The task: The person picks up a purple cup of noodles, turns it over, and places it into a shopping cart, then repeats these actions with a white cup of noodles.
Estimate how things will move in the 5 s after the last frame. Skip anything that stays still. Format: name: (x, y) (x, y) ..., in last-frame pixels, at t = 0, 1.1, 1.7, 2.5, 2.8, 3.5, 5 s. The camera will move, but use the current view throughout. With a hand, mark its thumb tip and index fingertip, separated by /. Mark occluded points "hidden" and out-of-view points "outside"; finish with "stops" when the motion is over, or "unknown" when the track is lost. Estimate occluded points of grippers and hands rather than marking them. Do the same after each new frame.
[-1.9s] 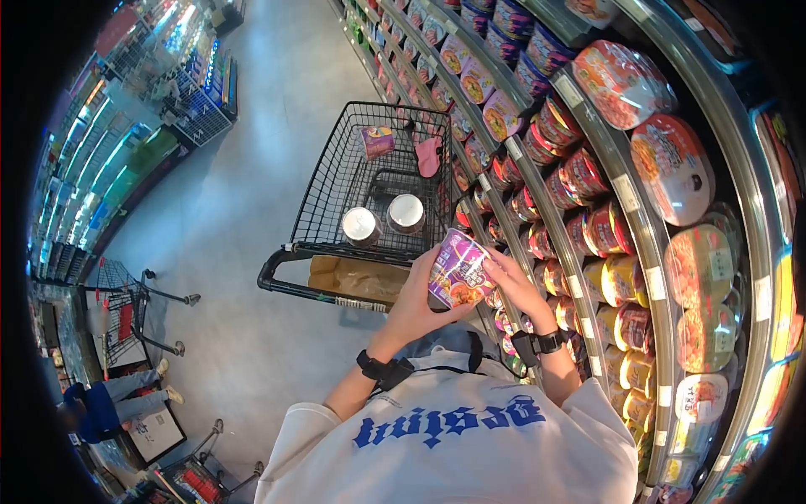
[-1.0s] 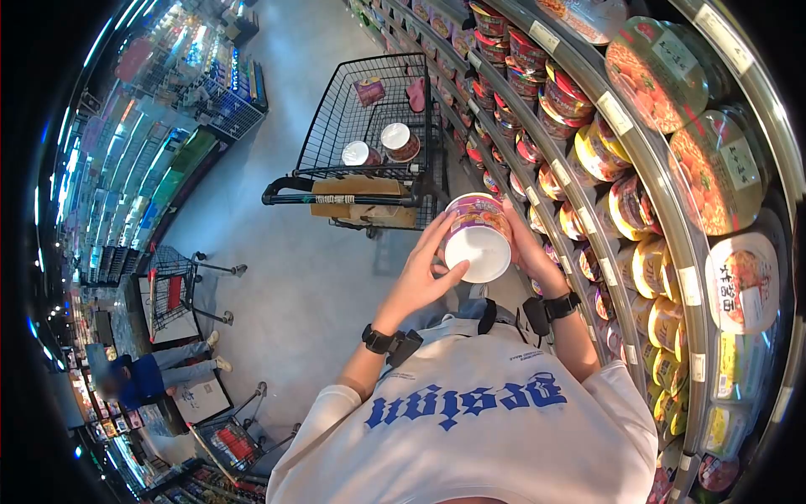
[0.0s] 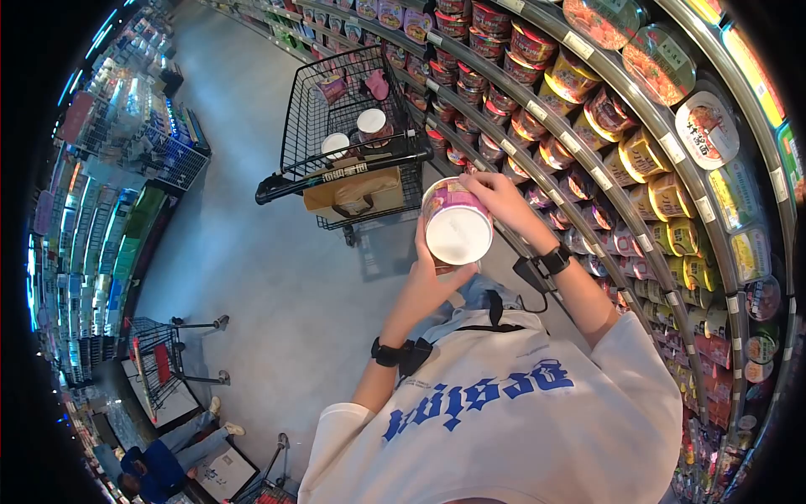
purple noodle cup: (456, 222) (529, 205) (552, 192) (574, 203) (587, 198) (600, 179) hidden
left hand: (467, 261)/(420, 219) (507, 203)/(495, 201) (540, 188)/(515, 180) (467, 261)/(452, 263) (454, 304)/(441, 305) (450, 324)/(442, 322) (341, 122)/(349, 126)
right hand: (463, 179)/(465, 186) (547, 203)/(533, 199) (573, 190)/(557, 191) (568, 210)/(592, 198) (582, 199)/(608, 196) (597, 172)/(610, 177) (522, 157)/(517, 155)

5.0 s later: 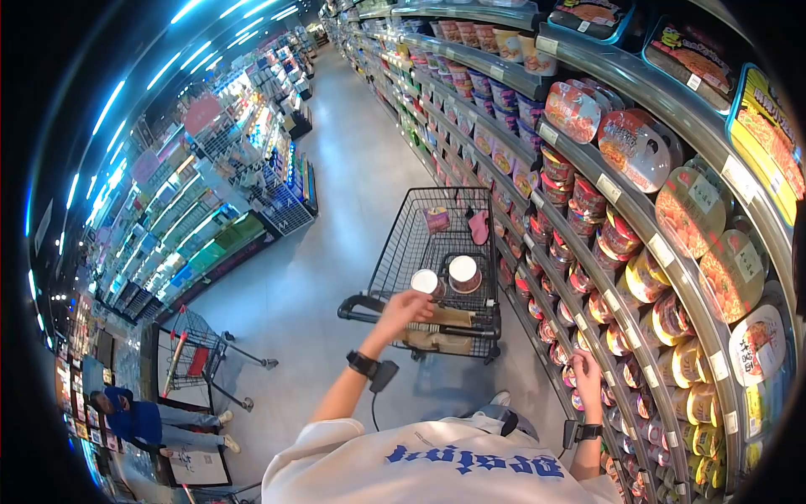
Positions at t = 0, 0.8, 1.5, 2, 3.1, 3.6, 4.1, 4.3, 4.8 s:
purple noodle cup: (437, 219) (433, 211) (437, 210) (448, 230) (526, 327) (471, 357) (394, 376) (397, 377) (449, 399)
left hand: (424, 297)/(430, 299) (427, 220)/(419, 217) (432, 220)/(423, 206) (448, 242)/(434, 225) (501, 363)/(506, 299) (463, 390)/(452, 317) (390, 402)/(371, 344) (389, 394)/(392, 356) (429, 406)/(429, 368)
right hand: (576, 357)/(574, 352) (539, 335)/(539, 337) (525, 336)/(527, 341) (524, 341)/(525, 343) (516, 363)/(566, 324) (462, 391)/(512, 364) (392, 411)/(421, 380) (390, 423)/(410, 382) (455, 420)/(466, 405)

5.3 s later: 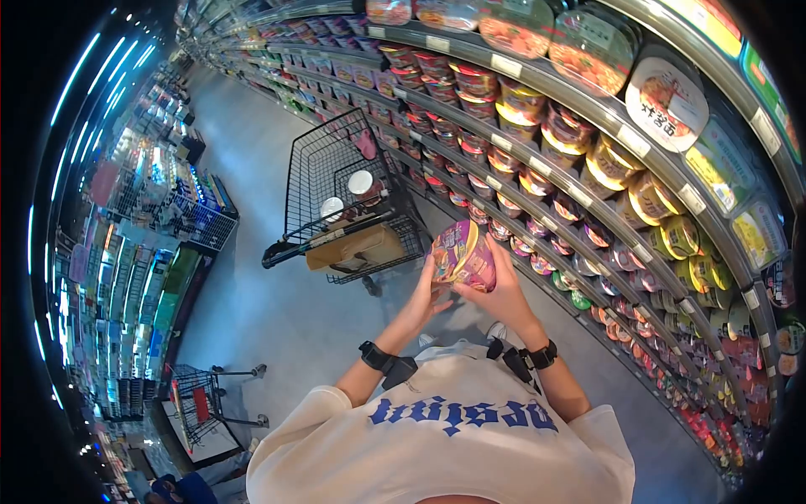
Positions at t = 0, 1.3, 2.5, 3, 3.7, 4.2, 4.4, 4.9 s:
purple noodle cup: (463, 256) (538, 249) (581, 233) (603, 216) (609, 210) hidden hidden hidden
left hand: (429, 256)/(441, 255) (384, 287)/(389, 284) (433, 353)/(434, 351) (437, 356)/(438, 354) (444, 354)/(442, 352) (401, 275)/(401, 270) (350, 230)/(357, 232) (340, 200)/(322, 199)
right hand: (458, 288)/(488, 237) (533, 256)/(561, 242) (578, 238)/(603, 229) (598, 213)/(616, 217) (608, 204)/(618, 205) (566, 232)/(580, 220) (545, 227)/(546, 220) (471, 199)/(477, 191)

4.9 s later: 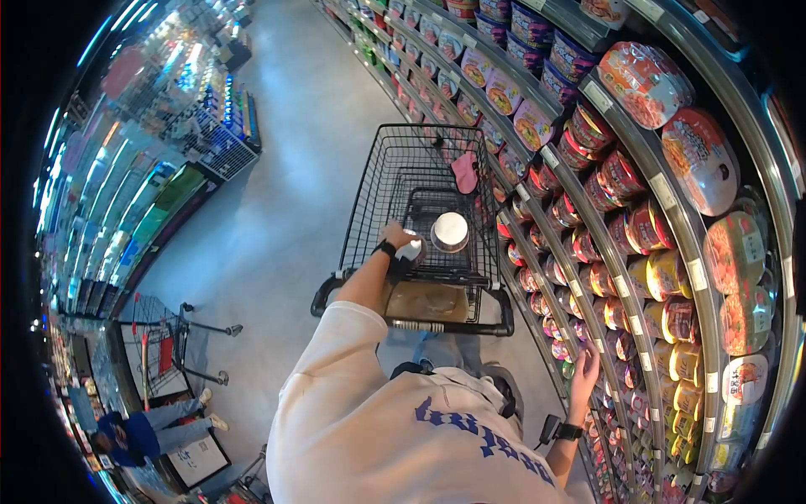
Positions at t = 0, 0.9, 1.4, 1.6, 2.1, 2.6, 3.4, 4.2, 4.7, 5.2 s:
purple noodle cup: (409, 247) (459, 211) (599, 376) (603, 395) (579, 400) (619, 371) (628, 355) hidden hidden hidden
left hand: (420, 239)/(393, 222) (441, 199)/(438, 194) (585, 413)/(606, 364) (582, 436)/(619, 403) (571, 436)/(578, 382) (499, 413)/(493, 379) (476, 432)/(464, 408) (488, 404)/(480, 396) (462, 225)/(457, 227) (443, 234)/(434, 224)
right hand: (584, 353)/(588, 342) (555, 325)/(571, 300) (624, 397)/(606, 367) (624, 398)/(601, 384) (588, 423)/(590, 395) (608, 381)/(632, 371) (624, 364)/(644, 365) (622, 363)/(640, 367) (603, 389)/(613, 386) (575, 389)/(586, 385)

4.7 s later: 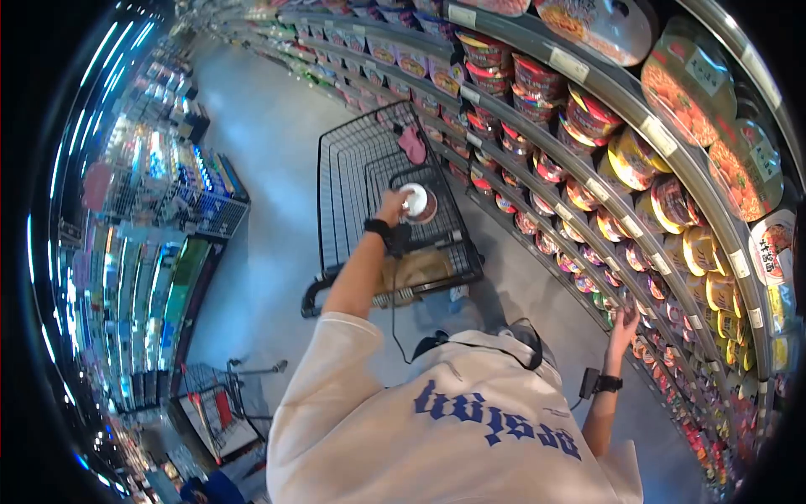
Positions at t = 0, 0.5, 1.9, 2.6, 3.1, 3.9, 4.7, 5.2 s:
purple noodle cup: (417, 203) (418, 208) (565, 280) (550, 299) (510, 302) (620, 312) (654, 295) (660, 292)
left hand: (411, 192)/(409, 196) (408, 208)/(401, 203) (555, 314)/(576, 289) (566, 363)/(546, 284) (488, 303)/(507, 298) (598, 371)/(597, 339) outside/(658, 497) (596, 458)/(643, 406)
right hand: (622, 310)/(634, 302) (584, 318)/(597, 310) (600, 304)/(602, 275) (588, 317)/(578, 305) (531, 359)/(562, 316) (629, 329)/(643, 309) (652, 300)/(673, 292) (657, 306)/(680, 299)

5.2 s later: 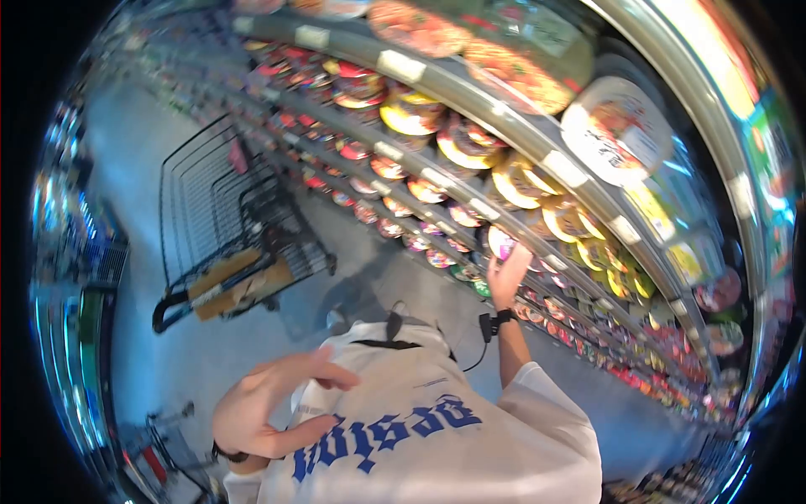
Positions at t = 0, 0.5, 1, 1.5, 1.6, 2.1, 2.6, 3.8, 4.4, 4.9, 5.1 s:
white noodle cup with red-lettered lid: hidden hidden hidden hidden hidden hidden (543, 280) (485, 306) (224, 309) (141, 343) (124, 345)
left hand: (328, 421)/(332, 341) (301, 334)/(301, 282) (237, 297)/(234, 278) (236, 298)/(219, 265) (236, 292)/(226, 272) (234, 294)/(223, 292) (245, 314)/(235, 314) (242, 290)/(228, 278) (228, 362)/(186, 307) (158, 363)/(119, 349) (135, 361)/(108, 351)
right hand: (495, 255)/(521, 240) (502, 242)/(521, 236) (505, 256)/(525, 241) (484, 300)/(500, 289) (482, 306)/(489, 301) (534, 296)/(531, 291) (554, 272)/(556, 271) (491, 322)/(495, 312) (256, 322)/(263, 284) (166, 350)/(157, 323) (146, 347)/(130, 318)

